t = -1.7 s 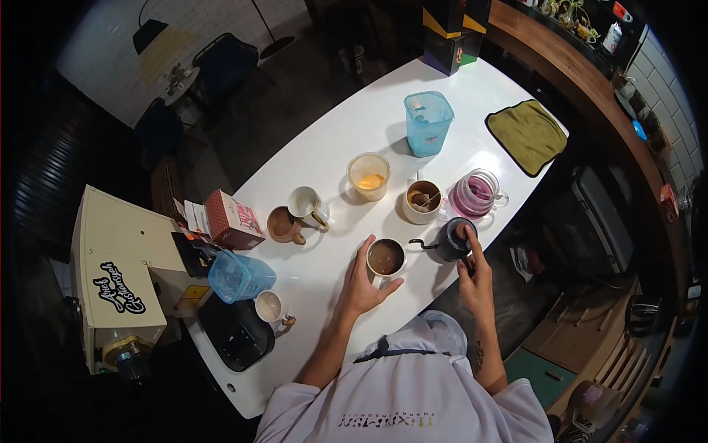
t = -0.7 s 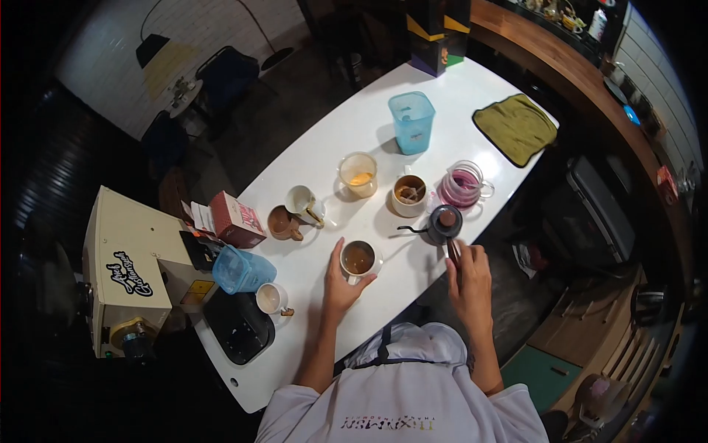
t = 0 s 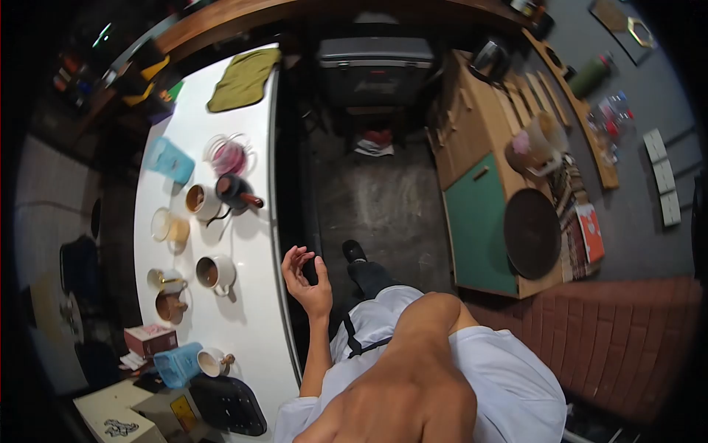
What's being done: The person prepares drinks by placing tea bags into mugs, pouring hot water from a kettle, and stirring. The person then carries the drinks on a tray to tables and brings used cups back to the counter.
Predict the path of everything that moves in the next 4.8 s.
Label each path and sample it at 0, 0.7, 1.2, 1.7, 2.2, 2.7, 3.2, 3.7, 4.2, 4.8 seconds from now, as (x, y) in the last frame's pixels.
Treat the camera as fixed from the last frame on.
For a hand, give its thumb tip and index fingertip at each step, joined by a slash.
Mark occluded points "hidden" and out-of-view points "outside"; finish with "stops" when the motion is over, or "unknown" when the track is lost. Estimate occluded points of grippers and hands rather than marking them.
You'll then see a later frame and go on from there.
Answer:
white mug of tea: (215, 272) (215, 272) (215, 272) (215, 272) (215, 272) (215, 272) (216, 276) (224, 291) (276, 356) (278, 363)
round dark brown serving tray: (532, 233) (532, 233) (534, 234) (494, 231) (374, 309) (327, 371) (322, 357) (310, 338) (310, 344) (311, 351)
left hand: (318, 259)/(296, 246) (505, 242)/(504, 222) (508, 220)/(491, 227) (448, 228)/(446, 238) (350, 375)/(350, 351) (357, 437)/(338, 415) (369, 414)/(346, 394) (358, 398)/(337, 380) unknown
right hand: outside (656, 345)/(648, 345) (568, 260)/(565, 263) (531, 235)/(532, 230) (404, 237)/(398, 235) (246, 297)/(235, 290) (225, 287)/(237, 294) (228, 281)/(248, 279) (270, 343)/(290, 329) (274, 350)/(292, 335)

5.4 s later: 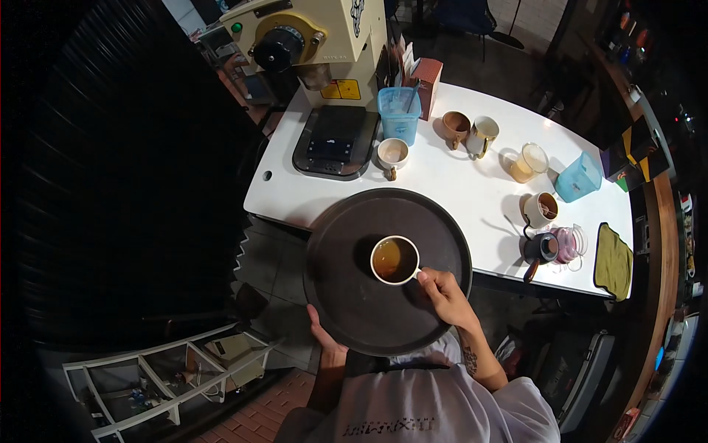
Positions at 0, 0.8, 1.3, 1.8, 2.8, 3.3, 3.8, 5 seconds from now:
white mug of tea: (395, 260) (366, 262) (291, 259) (219, 254) (198, 154) (223, 112) (267, 72) (372, 1)
round dark brown serving tray: (387, 271) (368, 273) (304, 269) (214, 261) (197, 154) (218, 112) (262, 71) outside
left hand: (305, 307)/(335, 287) (292, 309)/(318, 290) (241, 303)/(261, 284) (190, 299)/(203, 281) (172, 161)/(182, 167) (202, 99)/(207, 108) (248, 55)/(251, 66) outside
right hand: (420, 272)/(426, 293) (391, 273)/(399, 295) (304, 271)/(314, 290) (245, 223)/(250, 221) (220, 140)/(223, 143) (233, 119)/(242, 122) (276, 82)/(288, 87) (385, 1)/(387, 5)

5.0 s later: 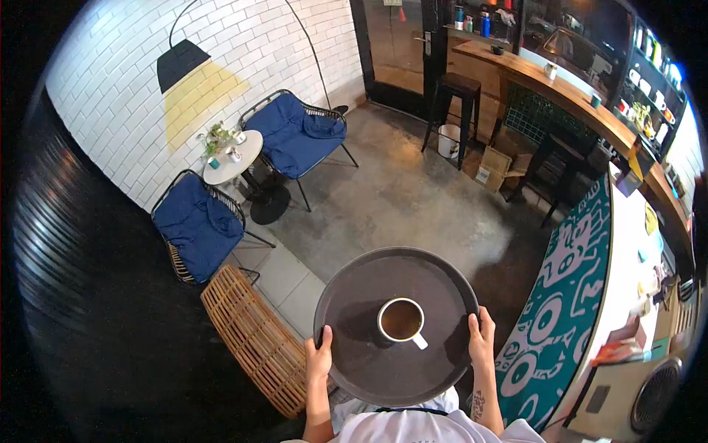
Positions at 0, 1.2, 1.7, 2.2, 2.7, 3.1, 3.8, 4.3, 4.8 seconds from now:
white mug of tea: (400, 320) (440, 91) (456, 62) (467, 52) (468, 56) (469, 53) (475, 53) (476, 53) (477, 45)
round dark brown serving tray: (396, 326) (438, 89) (454, 60) (465, 52) (465, 55) (465, 50) (472, 52) stops
black cup with gold handle: (497, 50) (497, 50) (497, 50) (497, 50) (497, 50) (498, 49) (521, 60) stops
left hand: (326, 324)/(331, 340) (398, 81)/(407, 84) (424, 57)/(430, 60) (438, 47)/(443, 49) (440, 46)/(443, 49) (442, 42)/(446, 46) (449, 44)/(454, 48) stops
right hand: (473, 312)/(469, 310) (474, 102)/(479, 105) (482, 67)/(484, 67) (491, 59)/(493, 59) (495, 52)/(496, 54) (494, 51)/(503, 45) (516, 61)/(526, 59) (493, 45)/(502, 44) (473, 42)/(482, 41)

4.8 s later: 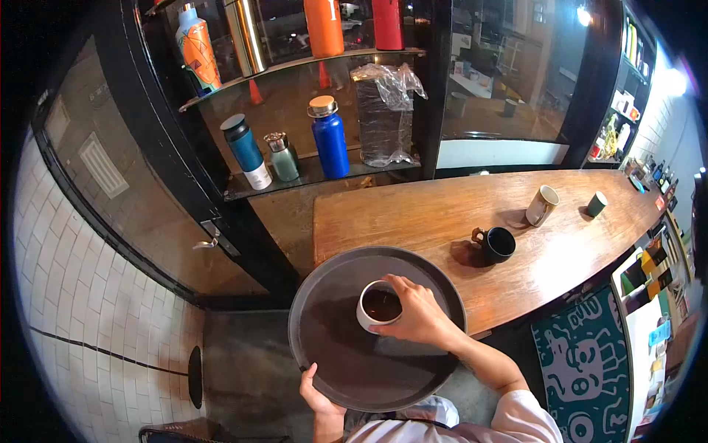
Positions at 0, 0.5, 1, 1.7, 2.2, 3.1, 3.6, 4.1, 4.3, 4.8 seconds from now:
white mug of tea: (379, 307) (440, 237) stops
round dark brown serving tray: (377, 329) (377, 329) (377, 330) (378, 331) (379, 331) (380, 329) (387, 335) (404, 346) (399, 365) (333, 433)
black cup with gold handle: (498, 245) (498, 245) (498, 245) (498, 245) (498, 245) (503, 248) (501, 260) (478, 298) (443, 340) (341, 438)
left hand: (310, 366)/(325, 348) (300, 365)/(321, 344) (298, 366)/(319, 345) (298, 366)/(316, 345) (300, 366)/(319, 345) (303, 367)/(320, 345) (309, 385)/(327, 361) (349, 404)/(361, 382) (345, 421)/(356, 397) outside
right hand: (375, 327)/(387, 276) (432, 251)/(452, 212) (432, 255)/(448, 215) (467, 255)/(480, 235) (462, 254)/(480, 234) (472, 265)/(480, 251) (508, 276)/(498, 289) (497, 317)/(494, 331) (467, 355)/(466, 368) outside

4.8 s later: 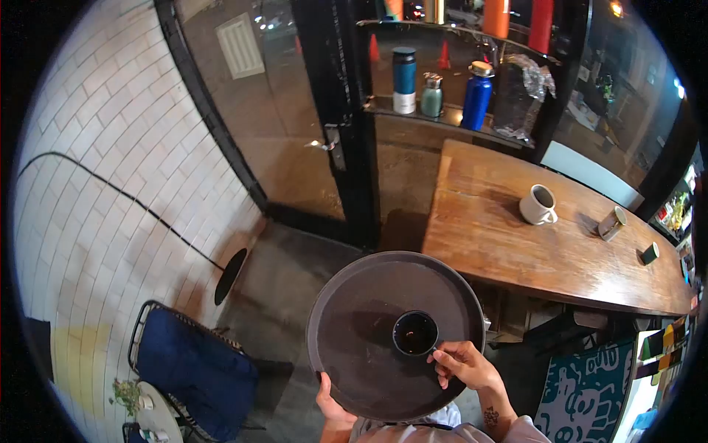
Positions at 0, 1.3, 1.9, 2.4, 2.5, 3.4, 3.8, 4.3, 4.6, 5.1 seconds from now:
round dark brown serving tray: (396, 336) (379, 376) (386, 379) (381, 376) (382, 375) outside hidden hidden hidden hidden
black cup with gold handle: (415, 333) (404, 299) (419, 288) (407, 303) (403, 317) outside hidden hidden hidden hidden
left hand: (322, 374)/(344, 356) (347, 400)/(356, 398) (359, 406)/(367, 402) (349, 400)/(360, 396) (346, 392)/(360, 388) outside outside unknown
right hand: (436, 353)/(429, 364) (406, 304)/(406, 308) (418, 294)/(420, 295) (414, 309)/(412, 313) (413, 327)/(411, 329) outside unknown

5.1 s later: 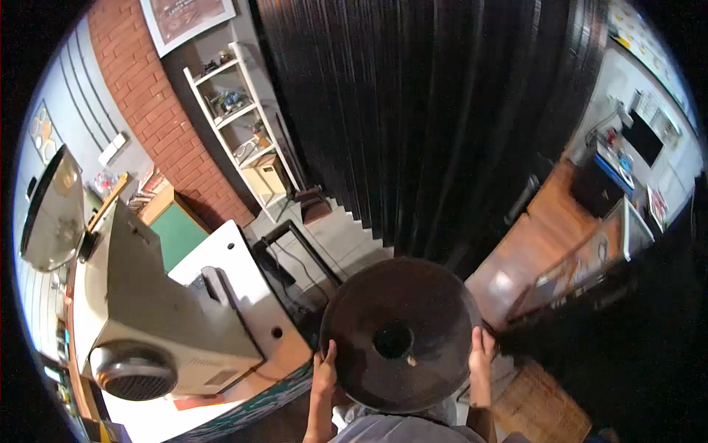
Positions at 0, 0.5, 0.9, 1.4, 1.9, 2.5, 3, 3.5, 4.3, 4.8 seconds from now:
round dark brown serving tray: (400, 336) (378, 225) (347, 181) (291, 163) (235, 159) (175, 196) (160, 214) (155, 216) stops
black cup with gold handle: (393, 340) (371, 232) (341, 186) (285, 168) (233, 161) (173, 200) (158, 215) (153, 217) (151, 211) (145, 215)
left hand: (330, 344)/(332, 349) (323, 245)/(327, 269) (301, 196)/(307, 211) (259, 186)/(268, 193) (218, 178)/(228, 185) (160, 216)/(169, 218) (146, 230)/(155, 235) (142, 230)/(150, 236) (146, 229)/(150, 232) (139, 227)/(143, 235)
right hand: (476, 327)/(473, 342) (426, 195)/(428, 206) (389, 163)/(399, 171) (321, 138)/(329, 144) (248, 132)/(250, 137) (186, 173)/(189, 177) (172, 193)/(172, 194) (167, 197)/(168, 195) (153, 210)/(155, 211) (148, 214)/(150, 215)

